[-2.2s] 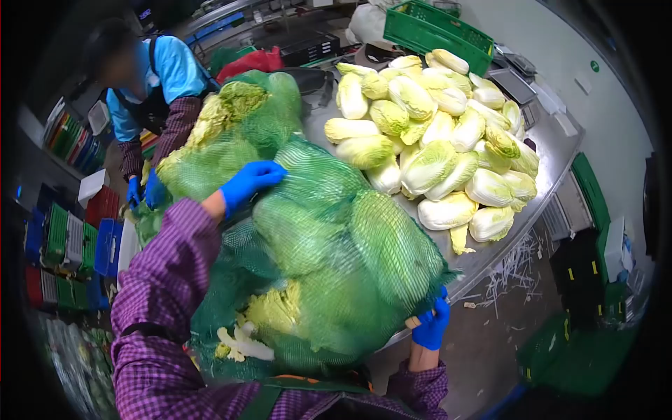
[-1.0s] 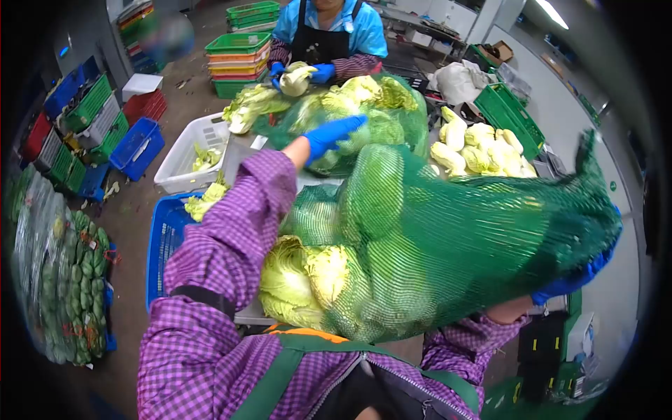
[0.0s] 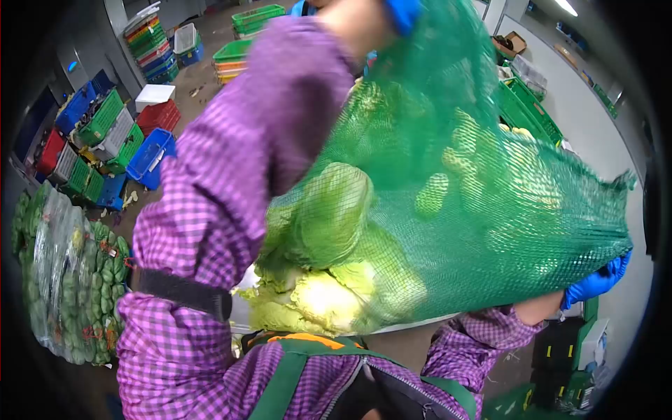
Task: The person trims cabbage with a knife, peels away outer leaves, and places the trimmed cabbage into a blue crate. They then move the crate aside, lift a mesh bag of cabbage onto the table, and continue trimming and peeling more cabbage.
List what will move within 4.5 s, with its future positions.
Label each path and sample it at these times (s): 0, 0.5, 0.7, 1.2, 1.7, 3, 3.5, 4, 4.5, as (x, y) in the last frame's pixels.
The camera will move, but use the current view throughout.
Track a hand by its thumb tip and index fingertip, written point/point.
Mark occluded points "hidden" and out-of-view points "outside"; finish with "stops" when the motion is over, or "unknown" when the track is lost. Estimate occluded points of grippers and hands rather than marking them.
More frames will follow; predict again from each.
green mesh bag of cabbage: (452, 199) (419, 228) (403, 223) (370, 190) stops
curved knife: hidden hidden hidden hidden hidden (226, 233) (261, 254) (254, 286) (248, 276)
napa cabbage: hidden (296, 301) (296, 301) (305, 301) (310, 288) (189, 281) (211, 284) (225, 277) (223, 271)
left hand: outside (320, 199)/(318, 171) (261, 287)/(243, 274) (290, 302)/(261, 296) (299, 259)/(269, 246) (179, 251)/(185, 245) (232, 295)/(216, 259) (240, 293)/(225, 255) (242, 289)/(225, 254)
right hand: (613, 254)/(615, 235) (543, 237)/(544, 242) (515, 243)/(514, 250) (424, 309)/(416, 309) (432, 231)/(426, 234) (231, 249)/(233, 239) (259, 272)/(267, 255) (252, 294)/(256, 288) (253, 288)/(258, 286)

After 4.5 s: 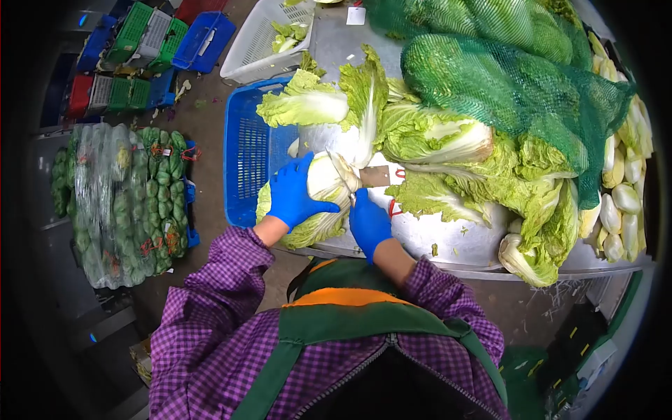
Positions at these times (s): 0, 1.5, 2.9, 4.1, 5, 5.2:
curved knife: (345, 184) (345, 179) (267, 137) (294, 162) (292, 175) (284, 181)
napa cabbage: (313, 195) (299, 192) (249, 203) (259, 212) (262, 219) (230, 221)
left hand: (337, 208)/(312, 154) (319, 195)/(305, 145) (260, 203)/(250, 180) (257, 215)/(257, 181) (270, 224)/(274, 182) (235, 235)/(243, 198)
right hand: (352, 203)/(359, 200) (356, 197)/(359, 187) (254, 173)/(279, 147) (283, 202)/(297, 142) (280, 215)/(303, 156) (269, 212)/(288, 164)

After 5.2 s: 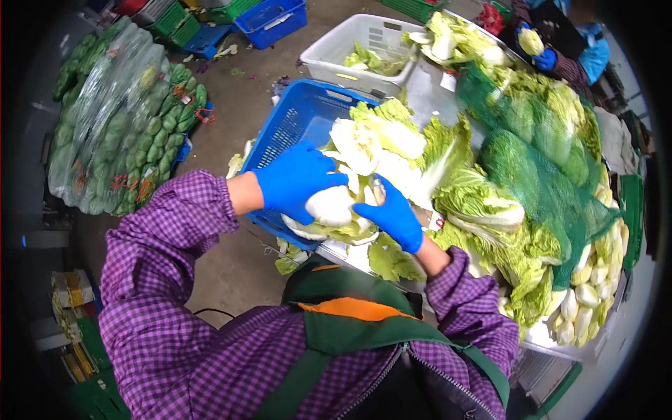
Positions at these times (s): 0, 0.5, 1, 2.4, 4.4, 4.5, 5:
curved knife: (375, 187) (300, 151) (327, 149) (305, 150) hidden hidden hidden
napa cabbage: (334, 199) (273, 157) (266, 132) (235, 146) (571, 349) stops
left hand: (312, 216)/(344, 183) (265, 178)/(277, 143) (246, 140)/(248, 130) (238, 170)/(248, 153) (500, 277)/(520, 249) (502, 274)/(518, 243) (502, 261)/(519, 231)
right hand: (354, 209)/(377, 174) (277, 161)/(292, 146) (312, 151)/(308, 154) (286, 154)/(291, 163) (564, 348)/(562, 348) (570, 347)/(569, 346) (536, 293)/(538, 278)

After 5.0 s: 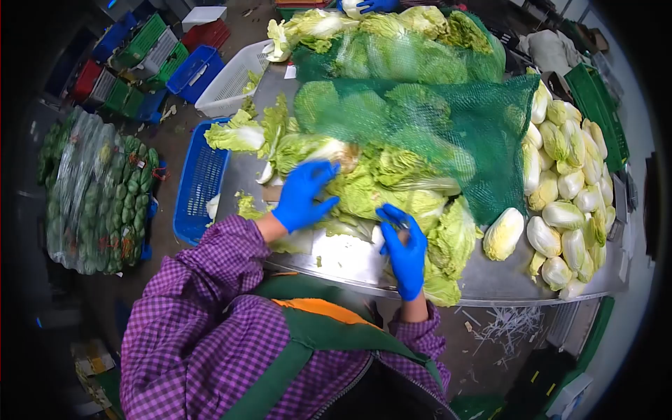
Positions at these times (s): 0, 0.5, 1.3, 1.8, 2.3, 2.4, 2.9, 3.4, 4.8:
curved knife: hidden (322, 200) (256, 188) (248, 196) (251, 192) (251, 202) (240, 170) (220, 174) (199, 173)
napa cabbage: (313, 154) (301, 170) (232, 188) (233, 186) (234, 183) (234, 184) (228, 181) (226, 195) (212, 198)
left hand: (336, 202)/(334, 161) (276, 187)/(289, 142) (226, 210)/(224, 172) (227, 194)/(228, 160) (227, 192)/(229, 158) (227, 192)/(229, 158) (207, 196)/(210, 157) (188, 191)/(193, 172) (184, 194)/(185, 176)
right hand: (388, 223)/(394, 205) (303, 196)/(318, 178) (251, 212)/(257, 204) (241, 202)/(246, 204) (244, 196)/(251, 199) (246, 201)/(252, 204) (235, 187)/(238, 185) (205, 185)/(226, 174) (190, 189)/(204, 187)

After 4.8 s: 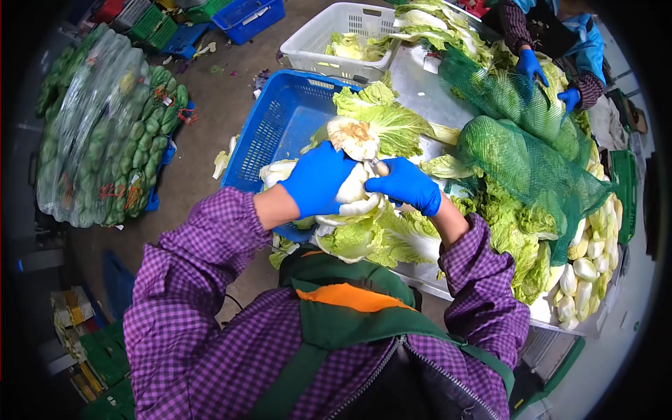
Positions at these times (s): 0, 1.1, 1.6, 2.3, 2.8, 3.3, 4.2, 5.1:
curved knife: (378, 166) (342, 172) (345, 134) (290, 99) (357, 154) (381, 174) (326, 99) (400, 137)
napa cabbage: (349, 189) (302, 198) (275, 190) (260, 133) (266, 131) (283, 125) (263, 128) (347, 127)
left hand: (374, 199)/(365, 166) (283, 196)/(275, 175) (237, 194)/(235, 187) (269, 169)/(271, 165) (262, 213)/(257, 210) (305, 134)/(287, 140) (251, 129)/(273, 118) (313, 127)/(337, 116)
right hand: (366, 187)/(375, 185) (344, 188)/(348, 184) (339, 147)/(342, 146) (284, 150)/(276, 147) (347, 186)/(346, 177) (367, 187)/(367, 178) (309, 122)/(314, 122) (378, 179)/(378, 145)

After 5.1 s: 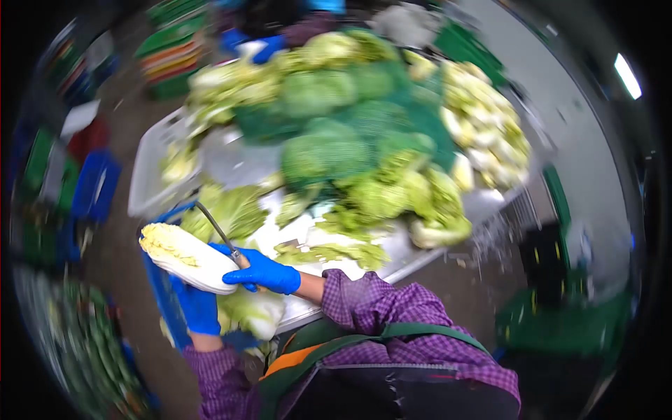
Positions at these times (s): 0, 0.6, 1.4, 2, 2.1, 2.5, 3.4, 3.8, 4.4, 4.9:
curved knife: (222, 235) (504, 203) (512, 207) hidden hidden hidden (343, 228) (282, 242) (277, 253) (275, 252)
napa cabbage: (189, 258) (489, 188) (513, 196) (499, 186) stops
napa cabbage: (383, 196) (383, 196) (383, 196) (383, 196) (383, 196) (383, 196) (273, 248) (251, 276) (255, 256) (253, 262)
trimmed pale cabbage heart: hidden (467, 164) (467, 164) (461, 171) (454, 174) (484, 176) (480, 183) stops
loose pale cabbage leaf: hidden (521, 171) (502, 171) (447, 109) (353, 114) hidden hidden hidden hidden hidden
left hand: (173, 275)/(185, 250) (490, 217)/(482, 207) (493, 186)/(494, 181) (441, 108)/(434, 102) (341, 123)/(326, 115) (362, 192)/(348, 178) (296, 284)/(263, 254) (228, 284)/(219, 276) (264, 271)/(240, 241) (264, 270)/(241, 240)
right hand: (229, 278)/(217, 251) (497, 211)/(493, 204) (522, 199)/(522, 202) (464, 176)/(477, 178) (459, 178)/(460, 179) (488, 160)/(486, 158) (334, 249)/(335, 208) (291, 251)/(284, 241) (288, 269)/(293, 265) (280, 266)/(287, 274)

